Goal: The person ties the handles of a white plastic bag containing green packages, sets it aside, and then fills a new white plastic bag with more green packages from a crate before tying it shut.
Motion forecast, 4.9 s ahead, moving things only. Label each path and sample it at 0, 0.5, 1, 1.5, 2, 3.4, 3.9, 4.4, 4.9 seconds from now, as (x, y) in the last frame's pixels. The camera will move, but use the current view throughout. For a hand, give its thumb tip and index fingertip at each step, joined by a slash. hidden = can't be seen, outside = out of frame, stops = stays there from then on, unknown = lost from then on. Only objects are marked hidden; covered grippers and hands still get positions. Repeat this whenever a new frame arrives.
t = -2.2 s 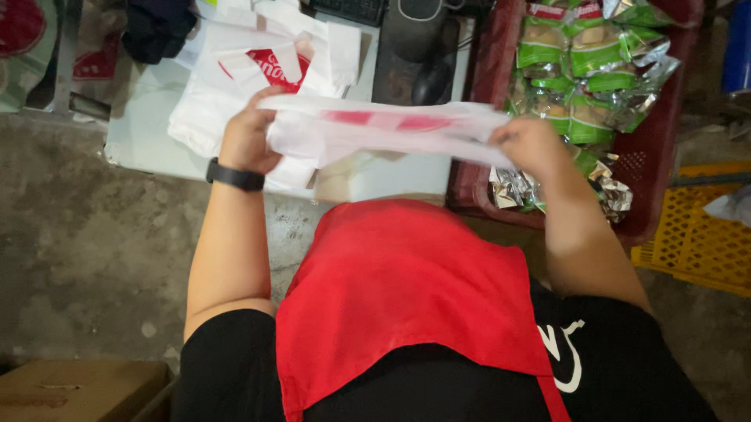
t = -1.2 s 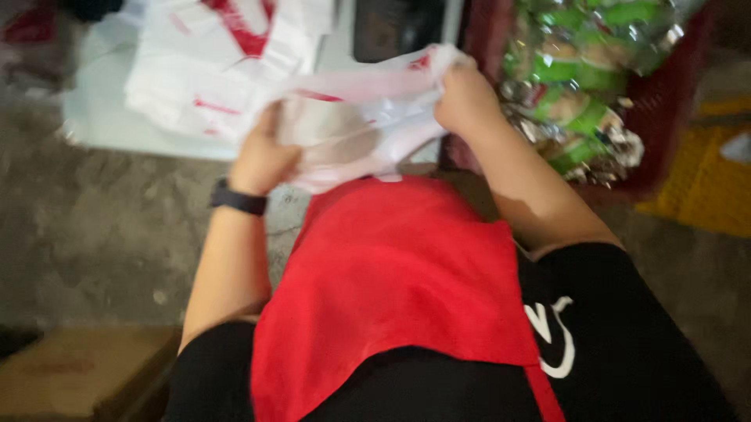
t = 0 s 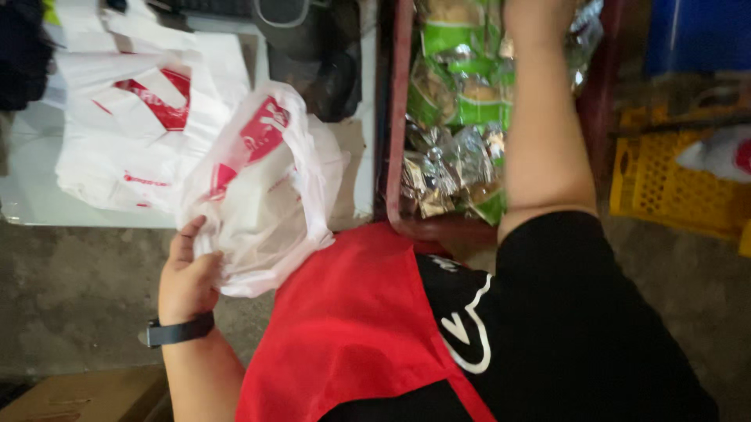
white plastic bag with red logo: (261, 188) (256, 186) (219, 190) (245, 187) (263, 186) (274, 191) (266, 188) (229, 206) (237, 199)
bunch of green foil snack packages: hidden hidden (345, 121) (292, 168) (293, 161) (284, 160) stops
bunch of green foil snack packages: hidden hidden hidden hidden hidden (453, 86) (462, 55) (300, 176) (214, 204)
left hand: (218, 254)/(202, 217) (218, 253)/(199, 212) (201, 248)/(162, 192) (211, 259)/(183, 208) (232, 260)/(208, 209) (230, 253)/(181, 213) (225, 251)/(176, 212) (214, 257)/(173, 207) (211, 257)/(175, 212)
right hand: (480, 7)/outside (445, 29)/outside (333, 103)/(342, 67) (312, 195)/(304, 143) (304, 165)/(293, 130) (439, 53)/(466, 55) (466, 50)/(468, 42) (326, 148)/(317, 138) (242, 213)/(222, 212)

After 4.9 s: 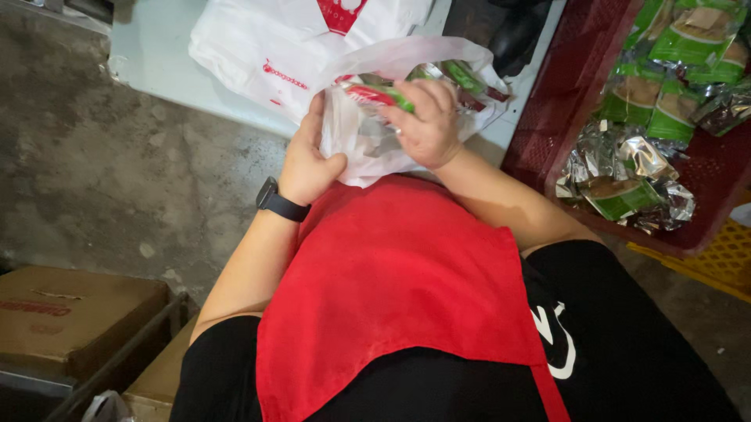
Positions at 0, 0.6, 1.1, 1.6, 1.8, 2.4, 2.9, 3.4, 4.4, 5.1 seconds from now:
white plastic bag with red logo: (387, 105) (407, 95) (385, 103) (384, 107) (386, 107) (381, 119) (392, 97) (384, 91) (373, 87) (368, 84)
bunch of green foil snack packages: (373, 100) (350, 104) (341, 105) stops
bunch of green foil snack packages: hidden hidden hidden hidden hidden (676, 29) (708, 51) (440, 84) (413, 109) (402, 97)
left hand: (339, 155)/(320, 96) (332, 155)/(318, 96) (310, 136)/(293, 84) (322, 144)/(302, 88) (327, 144)/(309, 93) (325, 155)/(308, 111) (327, 142)/(308, 88) (399, 163)/(402, 155) (403, 165)/(396, 142) (394, 129)/(398, 120)
right hand: (395, 120)/(384, 109) (364, 131)/(359, 116) (465, 139)/(463, 141) (633, 77)/(633, 77) (716, 87)/(748, 81) (629, 30)/(695, 13) (720, 64)/outside (451, 112)/(470, 95) (432, 126)/(435, 108) (441, 131)/(440, 127)

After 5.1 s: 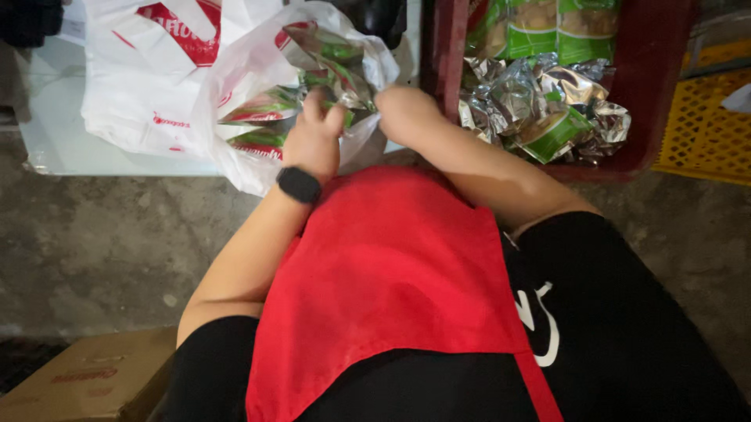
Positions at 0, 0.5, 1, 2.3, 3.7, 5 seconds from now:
white plastic bag with red logo: (293, 94) (302, 95) (312, 92) (334, 79) (321, 100) (280, 91)
bunch of green foil snack packages: (334, 94) (328, 90) (330, 91) (345, 73) (345, 73) hidden
bunch of green foil snack packages: hidden hidden hidden (555, 31) outside (373, 45)
left hand: (332, 130)/(334, 119) (335, 116)/(334, 108) (355, 148)/(352, 131) (389, 182)/(384, 158) (349, 170)/(344, 153) (368, 143)/(318, 85)
right hand: (386, 114)/(385, 109) (353, 129)/(350, 105) (356, 109)/(358, 105) (579, 16)/outside outside (363, 76)/(365, 58)

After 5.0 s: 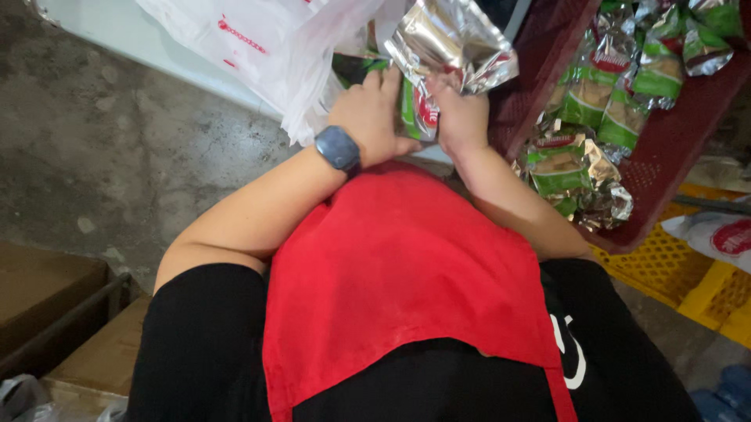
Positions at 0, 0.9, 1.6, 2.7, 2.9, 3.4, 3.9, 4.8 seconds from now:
white plastic bag with red logo: (358, 53) (392, 71) (392, 71) (375, 60) (367, 59) (407, 57) (421, 62) (420, 71)
bunch of green foil snack packages: (444, 59) (401, 85) (389, 86) (394, 78) stops
green foil snack package: hidden hidden hidden hidden hidden hidden (603, 151) (571, 128)
left hand: (408, 141)/(392, 66) (368, 77)/(376, 61) (358, 98)/(361, 76) (389, 163)/(408, 131) (396, 151)/(414, 118) (407, 164)/(407, 157) (413, 166)/(421, 157) (430, 160)/(438, 152)
right hand: (431, 80)/(441, 65) (417, 123)/(416, 120) (408, 126)/(419, 110) (456, 51)/(485, 16) (452, 68)/(463, 54) (559, 89)/(577, 74) (599, 142)/(614, 121) (572, 152)/(594, 109)

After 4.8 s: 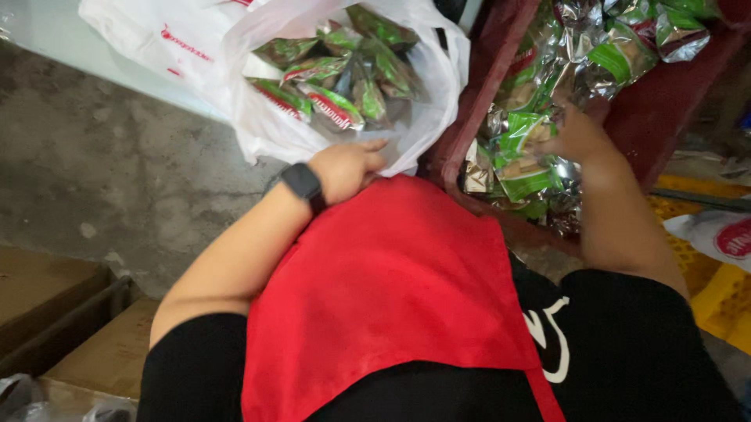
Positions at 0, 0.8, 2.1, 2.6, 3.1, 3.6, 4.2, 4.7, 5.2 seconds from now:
white plastic bag with red logo: (346, 82) (340, 84) (351, 77) (354, 78) (359, 75) (377, 73) (392, 72) (367, 70) (362, 87)
green foil snack package: (534, 127) (383, 113) (392, 115) (411, 77) (410, 65) (425, 77) stops
bunch of green foil snack packages: hidden hidden hidden hidden hidden hidden (573, 120) (550, 107) (385, 129)
left hand: (371, 172)/(381, 163) (387, 188)/(400, 176) (387, 181)/(371, 174) (383, 184)/(374, 175) (381, 190)/(375, 176) (364, 170)/(367, 168) (363, 176)/(364, 178) (339, 158)/(346, 136) (334, 186)/(330, 188)
right hand: (533, 152)/(554, 106) (406, 120)/(394, 80) (383, 142)/(379, 114) (384, 114)/(385, 109) (382, 110)/(375, 84) (504, 119)/(497, 112) (554, 110)/(577, 81) (561, 80)/(573, 64) (437, 91)/(437, 90)

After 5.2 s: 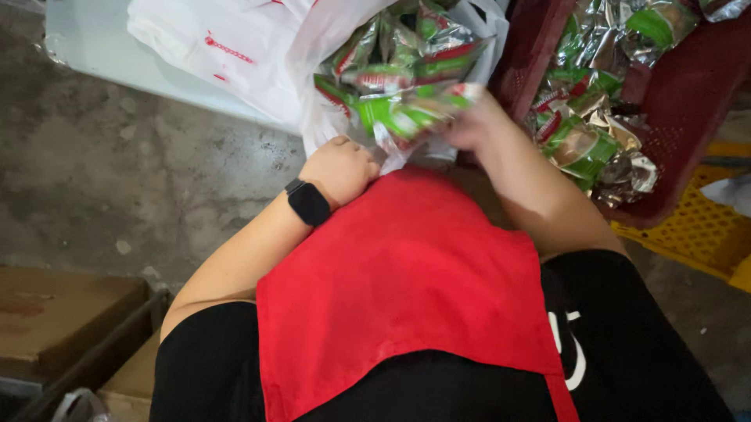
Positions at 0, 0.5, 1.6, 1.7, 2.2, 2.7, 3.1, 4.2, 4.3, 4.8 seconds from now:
white plastic bag with red logo: (393, 70) (399, 72) (401, 73) (405, 72) (400, 67) (405, 67) (399, 68) (370, 60) stops
bunch of green foil snack packages: (411, 114) (388, 105) (377, 116) (371, 121) (348, 120) (363, 99) (339, 92) (345, 94) stops
green foil snack package: hidden hidden hidden hidden hidden hidden hidden (590, 19) outside outside
left hand: (366, 174)/(362, 177) (364, 170)/(362, 171) (345, 171)/(344, 169) (346, 171)/(346, 167) (333, 171)/(334, 162) (338, 175)/(338, 170) (344, 178)/(337, 168) (325, 129)/(289, 104) (325, 126)/(289, 101) (306, 100)/(292, 85)
right hand: (464, 70)/(463, 69) (393, 122)/(405, 91) (382, 128)/(363, 110) (381, 138)/(360, 123) (359, 119)/(365, 111) (361, 117)/(349, 94) (383, 129)/(366, 94) (559, 51)/(585, 20) (599, 10)/outside outside

